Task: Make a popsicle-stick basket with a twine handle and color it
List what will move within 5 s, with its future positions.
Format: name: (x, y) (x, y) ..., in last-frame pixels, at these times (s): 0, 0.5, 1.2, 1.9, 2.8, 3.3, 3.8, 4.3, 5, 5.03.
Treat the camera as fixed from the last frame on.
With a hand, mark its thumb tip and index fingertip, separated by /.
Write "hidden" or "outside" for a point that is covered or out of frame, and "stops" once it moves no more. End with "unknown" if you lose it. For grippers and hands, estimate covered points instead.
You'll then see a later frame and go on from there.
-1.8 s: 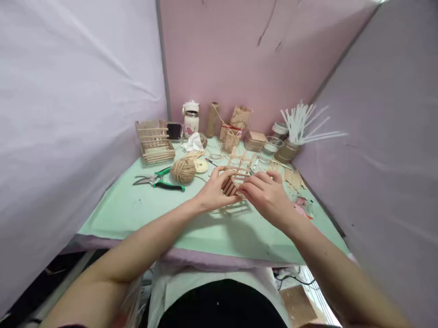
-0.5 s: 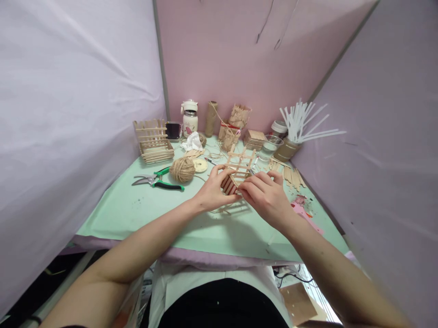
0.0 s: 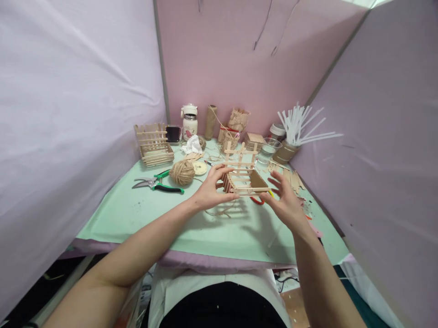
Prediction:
popsicle-stick basket: (243, 177) (248, 181) (253, 181) (260, 180) (249, 174) (241, 170) (238, 167) (248, 172) (251, 182) (251, 182)
left hand: (239, 198)/(236, 170) (235, 203)/(239, 171) (235, 196)/(236, 167) (231, 198)/(239, 186) (242, 195)/(225, 160) (239, 193)/(218, 160) (238, 191)/(213, 158) (240, 200)/(224, 169) (238, 207)/(232, 172) (237, 206)/(233, 172)
right hand: (259, 191)/(271, 169) (251, 198)/(259, 179) (252, 201)/(261, 181) (257, 199)/(265, 181) (248, 192)/(257, 176) (241, 187)/(240, 190) (244, 189)/(250, 182) (240, 180)/(240, 178) (240, 190)/(238, 180) (240, 190)/(238, 180)

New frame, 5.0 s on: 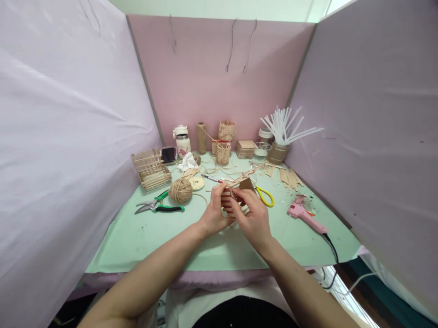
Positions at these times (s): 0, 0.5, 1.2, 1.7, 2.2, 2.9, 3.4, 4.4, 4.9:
popsicle-stick basket: (237, 191) (238, 191) (232, 183) (229, 194) (230, 198) stops
pink hot glue gun: (305, 215) (305, 215) (305, 215) (305, 215) (301, 209) (306, 211) (278, 227) (268, 225) (267, 224)
left hand: (237, 215)/(225, 183) (237, 215)/(224, 184) (234, 206)/(217, 178) (221, 210)/(211, 172) (215, 211)/(217, 184) (231, 216)/(224, 207) (231, 214)/(226, 209) (231, 209)/(228, 209) (230, 208)/(228, 209)
right hand: (233, 200)/(230, 191) (234, 203)/(233, 187) (237, 193)/(233, 191) (240, 203)/(234, 201) (287, 209)/(288, 197) (300, 211)/(300, 213) (277, 232)/(266, 236) (261, 232)/(253, 237) (262, 230)/(253, 237)

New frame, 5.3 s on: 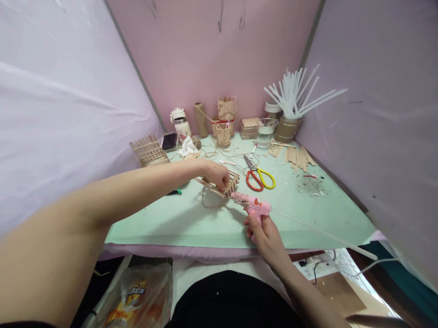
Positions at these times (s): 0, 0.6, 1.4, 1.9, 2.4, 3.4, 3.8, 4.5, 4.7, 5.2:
pink hot glue gun: (254, 207) (254, 207) (254, 207) (256, 208) (299, 198) (304, 200) stops
left hand: (222, 192)/(221, 192) (222, 192)/(221, 192) (222, 191)/(221, 191) (224, 192)/(221, 192) (224, 190)/(220, 190) (226, 189)/(217, 188) (187, 174)/(183, 165) (227, 197)/(211, 156) stops
right hand: (249, 213)/(246, 220) (249, 213)/(246, 218) (249, 213)/(246, 216) (249, 214)/(246, 215) (289, 201)/(285, 190) (239, 183)/(226, 176) (234, 185)/(238, 186) (235, 190)/(236, 179) (229, 189)/(226, 184) (228, 190)/(222, 188)

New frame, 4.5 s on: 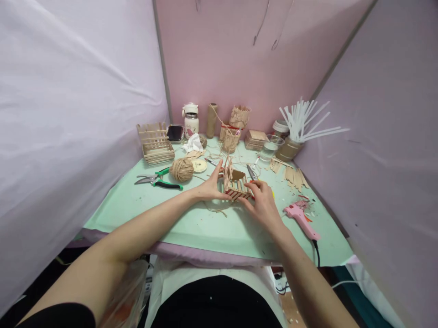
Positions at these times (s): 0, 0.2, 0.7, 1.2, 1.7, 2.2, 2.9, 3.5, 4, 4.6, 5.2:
popsicle-stick basket: (235, 184) (234, 183) (233, 181) (232, 180) (232, 181) (232, 181) (232, 181) (232, 181) (226, 176) (230, 171) (228, 178)
left hand: (232, 201)/(221, 158) (231, 200)/(223, 158) (232, 199)/(223, 157) (232, 200)/(223, 158) (232, 201)/(225, 158) (232, 200)/(225, 157) (232, 199)/(224, 157) (231, 198)/(221, 157) (217, 186)/(219, 152) (218, 170)/(223, 163) (218, 177)/(221, 164)
right hand: (241, 196)/(243, 186) (237, 194)/(235, 189) (235, 195)/(231, 191) (235, 195)/(230, 192) (234, 187)/(233, 190) (235, 185)/(233, 189) (233, 186)/(232, 191) (237, 182)/(235, 183) (234, 198)/(254, 164) (229, 190)/(250, 174) (231, 194)/(239, 184)

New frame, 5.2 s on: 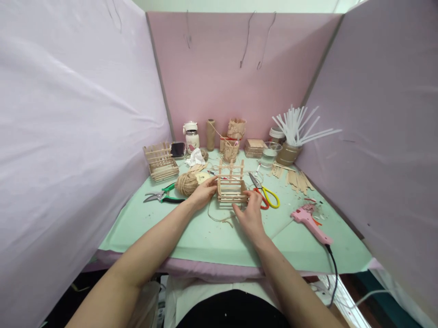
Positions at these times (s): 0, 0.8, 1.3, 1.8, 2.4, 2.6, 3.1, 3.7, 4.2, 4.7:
popsicle-stick basket: (231, 188) (232, 187) (232, 188) (232, 187) (231, 187) (232, 186) (210, 161) (210, 160) (232, 183) (230, 185)
left hand: (222, 188)/(224, 174) (224, 191)/(217, 173) (225, 196)/(216, 171) (226, 199)/(212, 169) (225, 203)/(212, 168) (229, 203)/(215, 168) (218, 179)/(192, 155) (219, 179)/(194, 155) (231, 205)/(222, 171) (197, 189)/(190, 170)
right hand: (236, 203)/(243, 193) (237, 204)/(242, 191) (237, 203)/(243, 191) (240, 202)/(249, 186) (266, 194)/(262, 198) (259, 196)/(256, 199) (215, 222)/(218, 217) (216, 214)/(215, 214) (206, 224)/(205, 227) (219, 212)/(215, 212)

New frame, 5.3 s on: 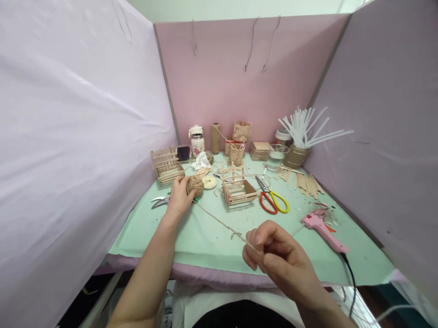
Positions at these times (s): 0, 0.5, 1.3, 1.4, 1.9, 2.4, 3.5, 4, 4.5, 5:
left hand: (194, 188)/(192, 176) (260, 274)/(256, 263) (225, 280)/(224, 307) (205, 255)/(203, 278) (196, 204)/(192, 213) (208, 198)/(205, 206) (207, 204)/(205, 212) (208, 198)/(205, 201) (202, 193)/(206, 192) (210, 198)/(208, 198)
right hand: (264, 255)/(258, 248) (254, 229)/(257, 224) (235, 219)/(237, 216) (229, 222)/(230, 219) (200, 205)/(198, 208) (210, 196)/(209, 197) (210, 196)/(212, 202) (212, 195)/(214, 199) (204, 203)/(206, 203) (209, 200)/(209, 202)

